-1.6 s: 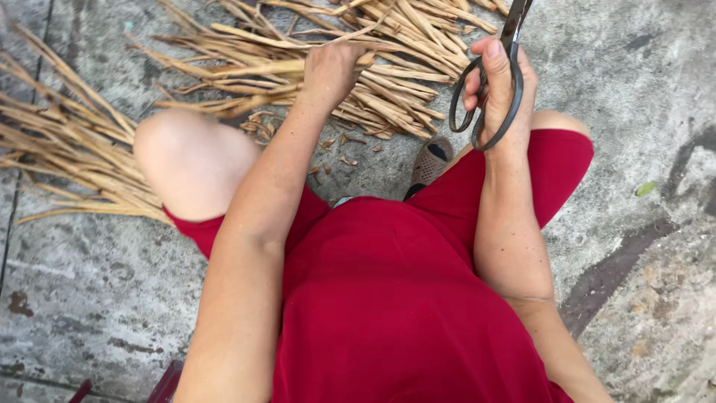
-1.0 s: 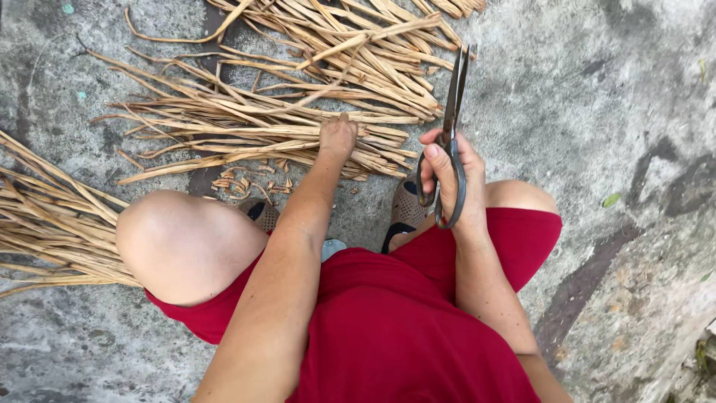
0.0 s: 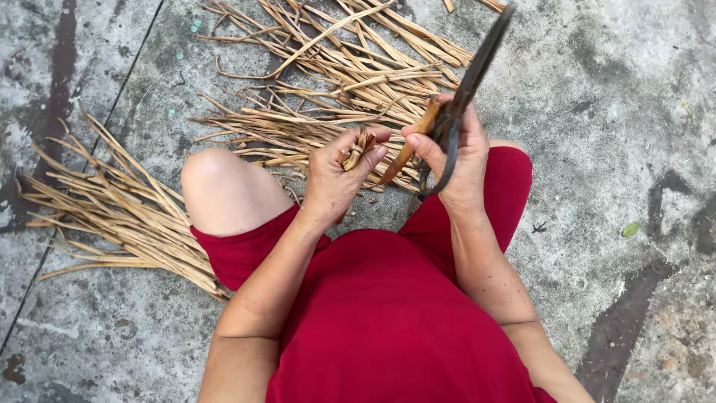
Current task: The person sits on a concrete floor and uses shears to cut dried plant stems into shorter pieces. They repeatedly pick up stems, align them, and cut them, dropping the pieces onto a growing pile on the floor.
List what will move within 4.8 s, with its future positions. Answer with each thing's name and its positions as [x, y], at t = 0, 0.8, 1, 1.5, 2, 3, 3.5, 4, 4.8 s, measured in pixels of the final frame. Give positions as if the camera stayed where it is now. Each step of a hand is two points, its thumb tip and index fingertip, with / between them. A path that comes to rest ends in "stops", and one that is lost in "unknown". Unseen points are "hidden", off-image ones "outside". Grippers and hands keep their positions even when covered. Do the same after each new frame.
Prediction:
black metal shears: [454, 112] [394, 169] [390, 167] [397, 173] [404, 161] [396, 135] [395, 138] [373, 186] [385, 124]
bundle of dried stems: [358, 149] [333, 172] [331, 170] [332, 165] [309, 160] [370, 157] [371, 136] [315, 96] [315, 98]
left hand: [387, 153]/[388, 138] [353, 155]/[354, 142] [352, 154]/[352, 144] [349, 150]/[350, 142] [308, 135]/[312, 118] [417, 257]/[428, 234] [329, 161]/[339, 98] [304, 52]/[318, 10] [322, 98]/[338, 91]
right hand: [410, 137]/[437, 100] [366, 219]/[395, 151] [361, 217]/[390, 152] [368, 201]/[386, 162] [366, 196]/[385, 159] [376, 145]/[357, 147] [361, 170]/[367, 124] [349, 200]/[351, 170] [361, 152]/[387, 116]

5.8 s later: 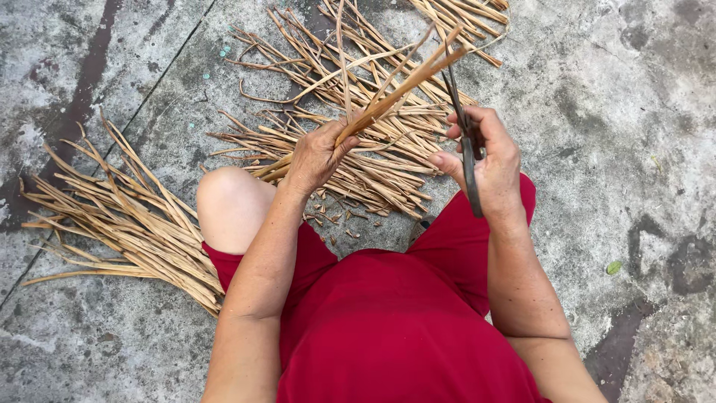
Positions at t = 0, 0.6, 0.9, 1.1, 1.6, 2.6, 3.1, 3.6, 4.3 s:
black metal shears: [465, 134] [478, 145] [444, 156] [442, 138] [461, 133] [439, 143] [444, 126] [393, 146] [431, 139]
bundle of dried stems: [352, 129] [314, 125] [302, 123] [310, 127] [315, 129] [362, 186] [321, 146] [372, 149] [357, 168]
left hand: [360, 141]/[360, 113] [328, 126]/[334, 127] [310, 127]/[325, 101] [317, 132]/[332, 110] [329, 137]/[333, 147] [366, 206]/[374, 193] [330, 144]/[351, 131] [338, 122]/[346, 98] [351, 139]/[363, 143]
right hand: [426, 156]/[455, 119] [453, 154]/[455, 144] [434, 163]/[430, 154] [431, 148]/[426, 139] [432, 148]/[442, 134] [427, 154]/[422, 142] [418, 149]/[423, 133] [364, 163]/[373, 131] [421, 126]/[416, 124]

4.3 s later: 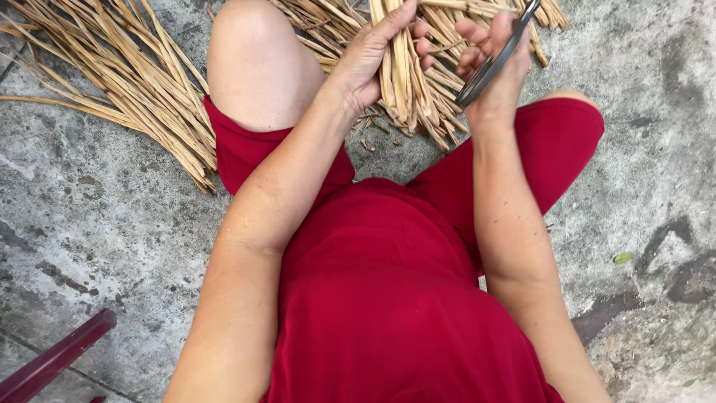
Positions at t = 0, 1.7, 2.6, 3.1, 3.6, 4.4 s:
black metal shears: [509, 43] [512, 47] [519, 80] [584, 58] [625, 32] outside
bundle of dried stems: [401, 56] [176, 112] hidden hidden hidden hidden
left hand: [407, 8]/[420, 22] [127, 58]/[95, 70] [204, 100]/[155, 133] outside [416, 86]/[414, 89] outside
right hand: [505, 17]/[496, 17] [482, 51]/[498, 48] [493, 78]/[509, 72] [611, 20]/[586, 20] unknown

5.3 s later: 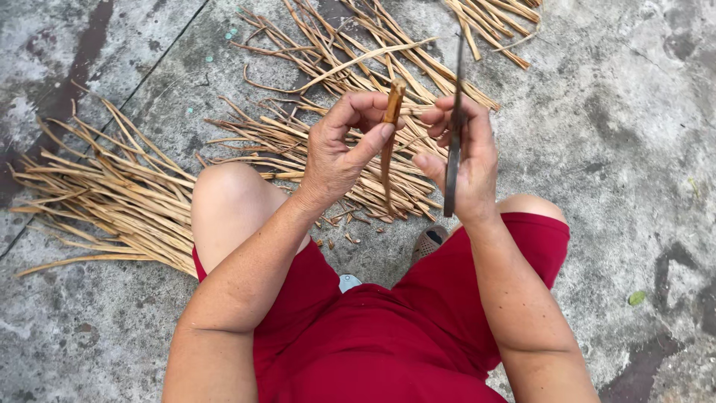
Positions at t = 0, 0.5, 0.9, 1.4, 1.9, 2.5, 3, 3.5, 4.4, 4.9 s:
black metal shears: [455, 125] [417, 131] [414, 132] [451, 113] [501, 139] [523, 131] [581, 102] [505, 106] [451, 128] [411, 131]
dried stem: [389, 129] [394, 140] [392, 137] [376, 137] [356, 168] [345, 183] [410, 107] [377, 138] [370, 146] [327, 122]
dried stem: hidden hidden hidden hidden hidden hidden [464, 91] [428, 138] [398, 164] [379, 145]
left hand: [391, 128]/[390, 105] [393, 134]/[391, 113] [392, 132]/[388, 113] [375, 118]/[379, 100] unknown
right hand: [410, 156]/[443, 104] [383, 172]/[420, 113] [379, 169]/[412, 121] [418, 120]/[429, 115] [523, 104]/[502, 110] [525, 96]/[512, 113] [541, 94]/[570, 76] [452, 118]/[481, 85] [407, 142]/[434, 112] [375, 178]/[411, 114]

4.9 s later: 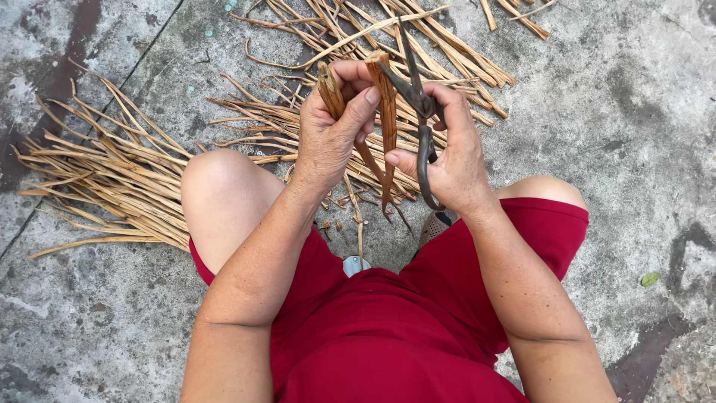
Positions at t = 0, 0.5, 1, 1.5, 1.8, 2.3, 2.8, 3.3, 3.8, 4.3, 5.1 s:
black metal shears: [423, 107] [409, 115] [405, 120] [419, 105] [419, 101] [440, 102] [439, 100] [437, 99] [440, 100] [423, 103] [420, 101]
dried stem: [333, 98] [340, 101] [335, 98] [327, 96] [345, 101] [349, 105] [345, 105] [344, 103] [338, 101] [358, 168] [341, 173]
dried stem: [388, 123] [385, 130] [380, 127] [372, 126] [382, 136] [383, 129] [381, 131] [379, 124] [369, 127] [370, 139] [383, 154]
left hand: [373, 92]/[375, 79] [376, 95]/[373, 82] [370, 92]/[370, 79] [365, 91]/[366, 66] [382, 98]/[383, 78] [385, 101]/[390, 89] [376, 97]/[385, 89] [377, 94]/[388, 82] [368, 87]/[384, 82] [386, 99]/[387, 92] [380, 95]/[378, 86]
right hand: [383, 159]/[423, 89] [371, 159]/[410, 94] [368, 155]/[398, 99] [382, 129]/[404, 98] [382, 130]/[403, 95] [397, 118]/[420, 93] [399, 116]/[422, 90] [398, 114]/[420, 90] [400, 113]/[422, 91] [386, 124]/[407, 96] [387, 127]/[399, 96]

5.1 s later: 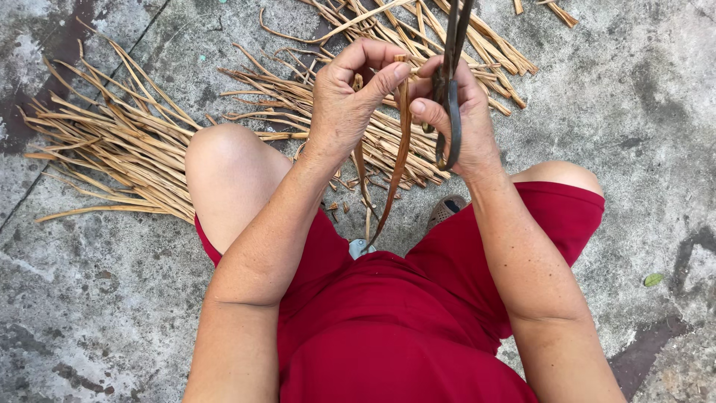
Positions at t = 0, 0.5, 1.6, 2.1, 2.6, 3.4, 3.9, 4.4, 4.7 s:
black metal shears: [446, 81] [461, 75] [419, 92] [449, 80] [454, 80] [444, 88] [456, 113] [545, 100] [564, 70]
dried stem: [359, 151] [356, 163] [383, 98] [380, 118] [386, 121] [378, 138] [312, 137] [274, 137] [301, 174]
dried stem: [404, 134] [428, 135] [400, 153] [420, 136] [424, 135] [425, 144] hidden hidden hidden
left hand: [407, 71]/[405, 62] [409, 74]/[400, 69] [376, 57]/[392, 25] [408, 78]/[399, 61] [409, 82]/[400, 77] [415, 91]/[419, 75] unknown
right hand: [410, 106]/[424, 74] [420, 93]/[441, 60] [382, 113]/[395, 83] [412, 88]/[422, 71] [416, 86]/[429, 69] [399, 108]/[432, 45] [428, 88]/[429, 88] [555, 67]/[535, 67] [537, 60]/[543, 49]

